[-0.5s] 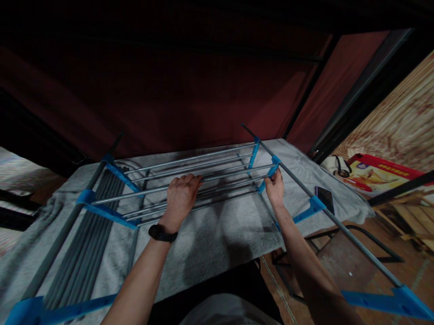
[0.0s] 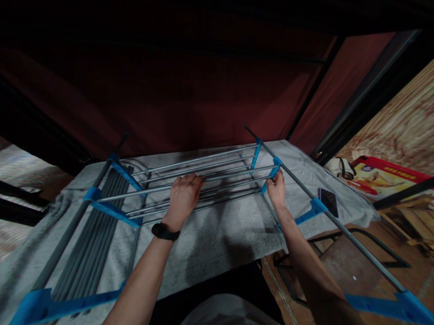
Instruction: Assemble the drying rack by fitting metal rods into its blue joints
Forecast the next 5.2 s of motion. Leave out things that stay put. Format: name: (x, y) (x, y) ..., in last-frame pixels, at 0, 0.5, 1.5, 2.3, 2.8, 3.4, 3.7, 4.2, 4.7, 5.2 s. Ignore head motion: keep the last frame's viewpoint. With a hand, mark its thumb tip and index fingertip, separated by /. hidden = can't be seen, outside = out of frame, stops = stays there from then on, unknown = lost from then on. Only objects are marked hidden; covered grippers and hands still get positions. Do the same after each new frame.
left hand: (204, 183)/(204, 178) (205, 184)/(206, 178) (131, 228)/(116, 227) (140, 222)/(140, 227) (142, 229)/(141, 224) (143, 229)/(143, 225) stops
right hand: (269, 181)/(273, 168) (267, 182)/(270, 172) (244, 204)/(243, 195) unknown

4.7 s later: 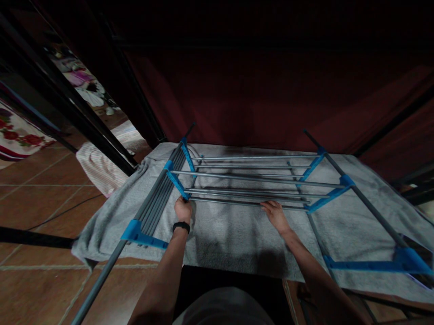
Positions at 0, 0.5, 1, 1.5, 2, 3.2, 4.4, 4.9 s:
left hand: (189, 202)/(190, 199) (189, 201)/(190, 200) (189, 203)/(190, 201) (191, 201)/(186, 196) (191, 196)/(182, 190) (186, 184)/(182, 186) stops
right hand: (263, 207)/(259, 206) (263, 207)/(259, 206) (263, 207)/(259, 206) (272, 211)/(264, 205) (258, 198)/(252, 190) (247, 192)/(245, 192) (176, 186)/(184, 182) (177, 185)/(185, 184)

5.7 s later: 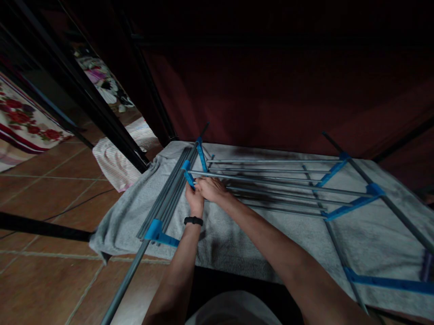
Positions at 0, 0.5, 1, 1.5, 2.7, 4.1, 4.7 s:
metal drying rack with blue joints: (263, 190) (263, 191) (262, 191) (257, 187) (259, 190) (250, 188) (249, 187)
left hand: (199, 184)/(197, 181) (198, 186)/(196, 180) (200, 184)/(198, 184) (201, 183)/(197, 181) (237, 207)/(243, 199) (246, 200)/(250, 196) (246, 201)/(250, 198)
right hand: (195, 186)/(196, 186) (196, 187)/(198, 187) (196, 187)/(198, 185) (271, 214)/(264, 205) (334, 211)/(333, 218) (327, 213)/(324, 215) (298, 224)/(296, 215)

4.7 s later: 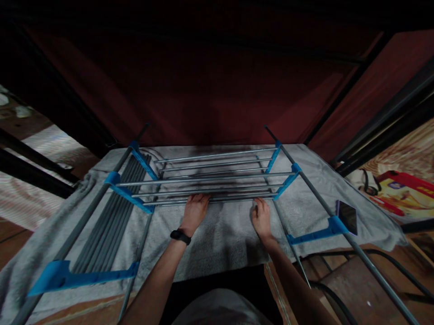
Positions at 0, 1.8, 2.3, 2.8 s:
metal drying rack with blue joints: (210, 187) (213, 187) (218, 187) (212, 187)
left hand: (208, 201)/(212, 197) (153, 220)/(154, 216) unknown
right hand: (257, 210)/(255, 202) (234, 200)/(233, 204) stops

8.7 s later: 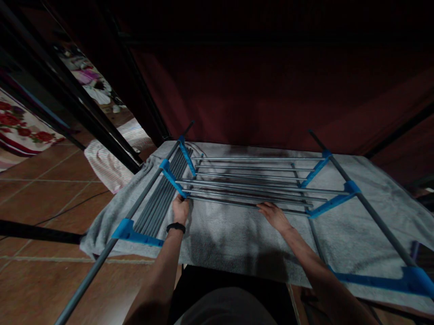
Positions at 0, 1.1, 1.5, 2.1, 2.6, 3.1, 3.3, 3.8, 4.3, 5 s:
metal drying rack with blue joints: (248, 190) (248, 189) (248, 189) (242, 188) stops
left hand: (189, 199)/(189, 195) (190, 198)/(189, 198) (190, 198)/(190, 197) (188, 203)/(182, 197) (224, 208)/(227, 199) (226, 207)/(230, 200) (240, 212)/(249, 205) (301, 203)/(309, 195) (308, 198)/(312, 198) (307, 199)/(313, 198)
right hand: (260, 211)/(256, 208) (262, 211)/(257, 208) (262, 211)/(257, 208) (282, 221)/(276, 213) (313, 223)/(316, 212) unknown

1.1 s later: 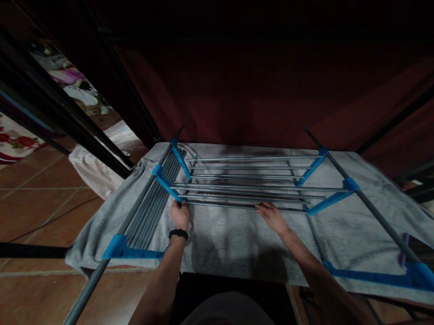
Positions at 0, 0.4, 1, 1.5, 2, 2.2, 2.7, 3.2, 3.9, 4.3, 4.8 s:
metal drying rack with blue joints: (243, 190) (244, 189) (238, 189) (239, 186) (237, 185) (237, 185) (239, 187) (238, 187) (237, 187) stops
left hand: (184, 202)/(184, 201) (184, 202)/(184, 200) (182, 207)/(175, 200) (220, 210)/(222, 201) (222, 209)/(225, 201) (236, 214)/(245, 207) (297, 202)/(304, 194) (303, 197)/(307, 196) (302, 198)/(308, 197) (304, 210)/(314, 205) (276, 205)/(280, 201)
right hand: (258, 211)/(254, 208) (258, 211)/(253, 208) (278, 221)/(273, 212) (309, 221)/(312, 210) unknown

